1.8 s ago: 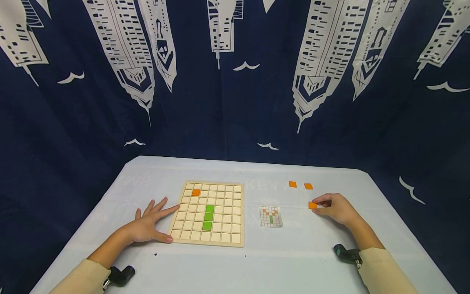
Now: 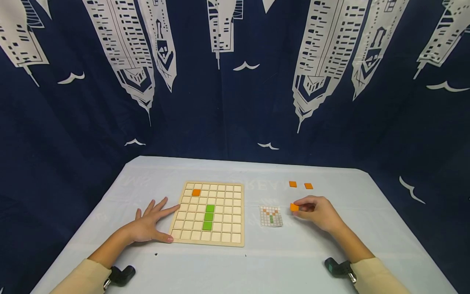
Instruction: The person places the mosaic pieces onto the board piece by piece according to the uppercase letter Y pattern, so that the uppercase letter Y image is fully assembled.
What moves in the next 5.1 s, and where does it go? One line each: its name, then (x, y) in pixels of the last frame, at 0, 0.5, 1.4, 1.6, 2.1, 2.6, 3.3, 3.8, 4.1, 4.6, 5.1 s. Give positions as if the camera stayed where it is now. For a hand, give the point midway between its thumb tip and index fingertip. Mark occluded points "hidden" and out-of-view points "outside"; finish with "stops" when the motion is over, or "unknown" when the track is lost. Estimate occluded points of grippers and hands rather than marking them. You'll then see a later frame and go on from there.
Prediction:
orange square mosaic tile: (295, 207) (283, 207) (262, 209) (259, 209) (249, 209) (237, 207) (222, 202) (213, 199) (210, 198) (206, 198) (205, 199)
right hand: (299, 210) (289, 210) (268, 213) (265, 213) (255, 212) (243, 210) (228, 205) (218, 201) (215, 200) (211, 200) (209, 200)

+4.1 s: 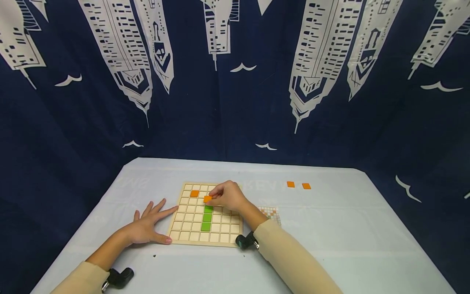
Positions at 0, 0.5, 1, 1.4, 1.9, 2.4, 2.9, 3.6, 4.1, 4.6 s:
right hand: (213, 201) (209, 201) (207, 201) (206, 201) (206, 202) (207, 202) (215, 195) (245, 188) (270, 184) (292, 180)

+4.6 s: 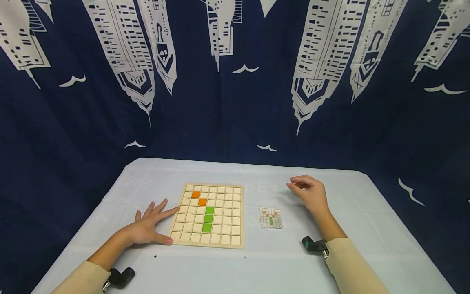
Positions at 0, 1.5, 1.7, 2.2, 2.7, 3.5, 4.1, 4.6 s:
right hand: (294, 182) (312, 186) (312, 186) (311, 188) stops

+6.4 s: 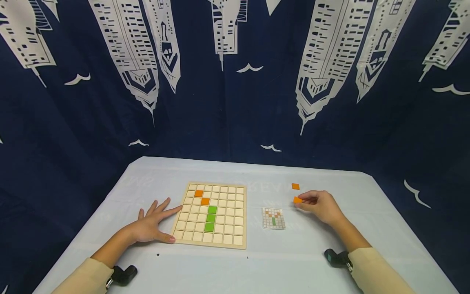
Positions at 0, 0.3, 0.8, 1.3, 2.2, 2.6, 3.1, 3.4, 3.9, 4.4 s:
orange square mosaic tile: (297, 200) (292, 203) (280, 205) (266, 206) (243, 204) (235, 202) (226, 201) stops
right hand: (302, 203) (296, 205) (285, 208) (271, 209) (249, 207) (240, 205) (232, 204) (229, 203) stops

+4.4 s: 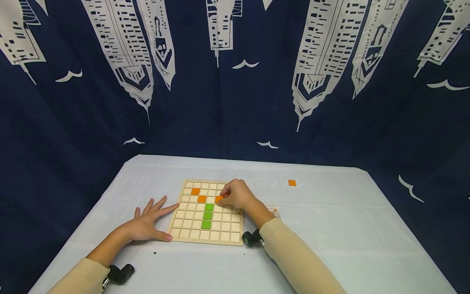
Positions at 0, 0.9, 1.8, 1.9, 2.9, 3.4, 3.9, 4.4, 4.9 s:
right hand: (224, 201) (228, 197) (250, 191) (252, 190) (282, 186) (293, 183) stops

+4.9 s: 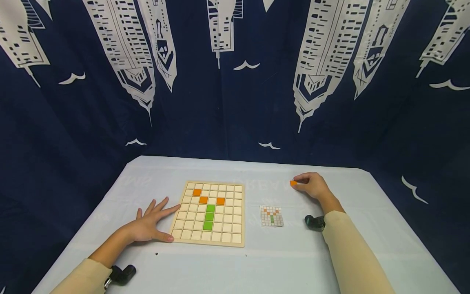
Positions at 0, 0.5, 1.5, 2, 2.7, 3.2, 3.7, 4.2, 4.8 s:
orange square mosaic tile: (293, 184) (294, 184) (294, 184) (294, 184) (293, 185) (289, 187) (276, 189) (263, 192) (246, 193)
right hand: (299, 183) (298, 183) (298, 185) (298, 184) (297, 186) (293, 188) (281, 192) (268, 195) (250, 195)

